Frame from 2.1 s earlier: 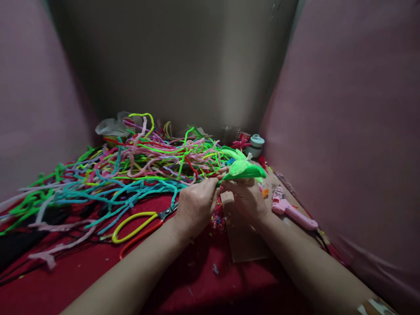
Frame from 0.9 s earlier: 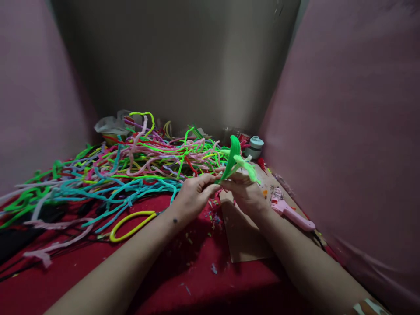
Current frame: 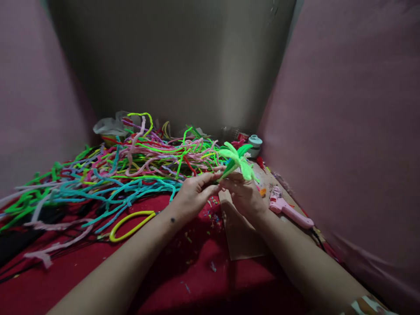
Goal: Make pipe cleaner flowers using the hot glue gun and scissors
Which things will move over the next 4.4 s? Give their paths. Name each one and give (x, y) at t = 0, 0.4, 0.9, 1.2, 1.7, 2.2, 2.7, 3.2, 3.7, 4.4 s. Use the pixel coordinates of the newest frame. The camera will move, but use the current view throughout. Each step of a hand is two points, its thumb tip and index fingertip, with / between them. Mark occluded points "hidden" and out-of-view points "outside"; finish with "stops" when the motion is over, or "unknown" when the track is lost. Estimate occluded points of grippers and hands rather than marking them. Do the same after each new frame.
green pipe cleaner flower with leaves: (234, 162) (234, 162) (237, 171) (236, 165) (236, 164) (234, 160) (229, 160) (228, 159) (229, 160) (235, 162)
left hand: (220, 189)/(222, 191) (219, 186)/(213, 197) (222, 198)/(213, 209) (219, 188)/(218, 193) (221, 185)/(213, 196) (225, 187)/(221, 196) (214, 186)/(214, 192) (220, 183)/(214, 193) (220, 182)/(215, 192) (218, 185)/(220, 186)
right hand: (220, 179)/(217, 174) (219, 184)/(215, 173) (222, 193)/(216, 185) (219, 178)/(212, 174) (220, 185)/(214, 173) (223, 185)/(217, 178) (218, 179)/(211, 179) (220, 182)/(218, 187) (219, 183)/(213, 179) (220, 182)/(217, 180)

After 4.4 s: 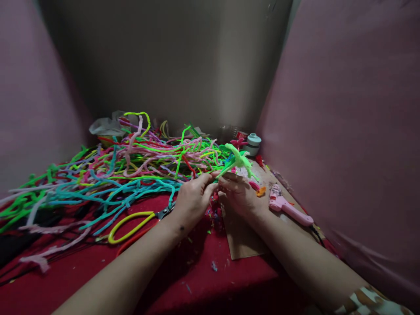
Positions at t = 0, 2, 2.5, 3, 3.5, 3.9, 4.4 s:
left hand: (217, 184)/(219, 185) (222, 185)/(221, 192) (220, 188)/(220, 195) (223, 186)/(219, 194) (222, 186)/(223, 193) (215, 188)/(218, 191) (219, 185)/(217, 193)

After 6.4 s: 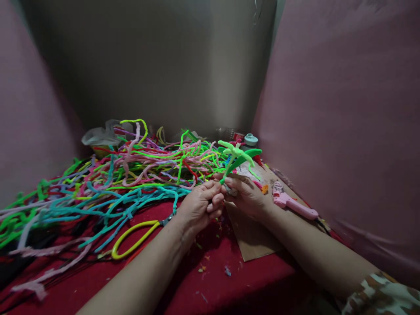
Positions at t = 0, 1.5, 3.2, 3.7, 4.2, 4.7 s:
green pipe cleaner flower with leaves: (235, 159) (222, 170) (223, 172) (227, 166) (232, 166) (235, 166)
left hand: (225, 184)/(224, 191) (231, 185)/(223, 181) (227, 193)/(234, 187) (231, 197)/(245, 179) (230, 184)/(241, 157) (225, 191)/(216, 183)
right hand: (226, 181)/(218, 180) (218, 192)/(218, 198) (217, 194)/(216, 198) unknown

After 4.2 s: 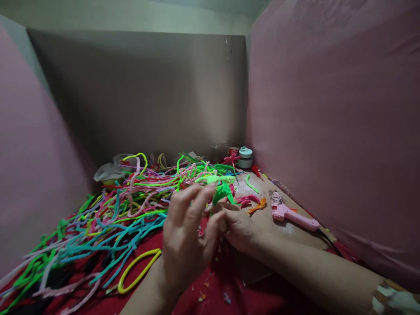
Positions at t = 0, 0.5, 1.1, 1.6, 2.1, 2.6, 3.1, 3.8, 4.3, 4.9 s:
left hand: (214, 211)/(216, 189) (217, 214)/(210, 206) (208, 215)/(213, 215) (210, 213)/(213, 217) (215, 210)/(207, 223) (215, 213)/(212, 224) (211, 216)/(212, 225) (212, 214)/(210, 224) (212, 216)/(214, 214) (210, 213)/(210, 224)

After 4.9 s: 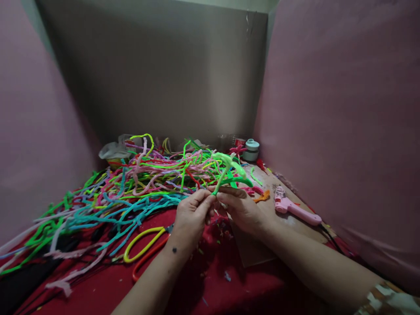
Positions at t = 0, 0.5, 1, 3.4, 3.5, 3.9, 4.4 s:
green pipe cleaner flower with leaves: (228, 174) (230, 176) (233, 172) (230, 179) (231, 180) (236, 184) (234, 176)
left hand: (216, 196)/(215, 207) (220, 197)/(219, 205) (173, 177)/(180, 178) (213, 198)/(215, 207) (217, 198)/(215, 207) (222, 202)/(217, 211) (220, 202)/(221, 211)
right hand: (217, 197)/(210, 192) (218, 198)/(214, 199) (225, 187)/(224, 187) unknown

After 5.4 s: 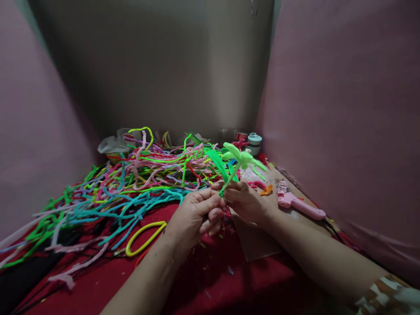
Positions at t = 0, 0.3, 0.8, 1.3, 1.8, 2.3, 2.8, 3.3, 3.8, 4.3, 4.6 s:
green pipe cleaner flower with leaves: (231, 166) (232, 166) (230, 166) (230, 165) (233, 167) (235, 169) (239, 169) (231, 168) (226, 165) stops
left hand: (222, 194)/(222, 205) (223, 196)/(221, 210) (218, 193)/(219, 206) (223, 193)/(221, 205) (218, 197)/(218, 191) (223, 195)/(221, 207) (226, 194)/(229, 204) (218, 198)/(222, 207) (226, 195)/(221, 211) (224, 198)/(224, 208) (226, 195)/(224, 205)
right hand: (223, 193)/(222, 197) (222, 192)/(218, 189) (219, 194)/(211, 188) (221, 191)/(212, 187) (221, 190)/(215, 190) (220, 191)/(210, 185) (223, 191)/(222, 197) (219, 194)/(212, 191) (222, 192)/(215, 193) (223, 196)/(224, 189) (222, 192)/(222, 189)

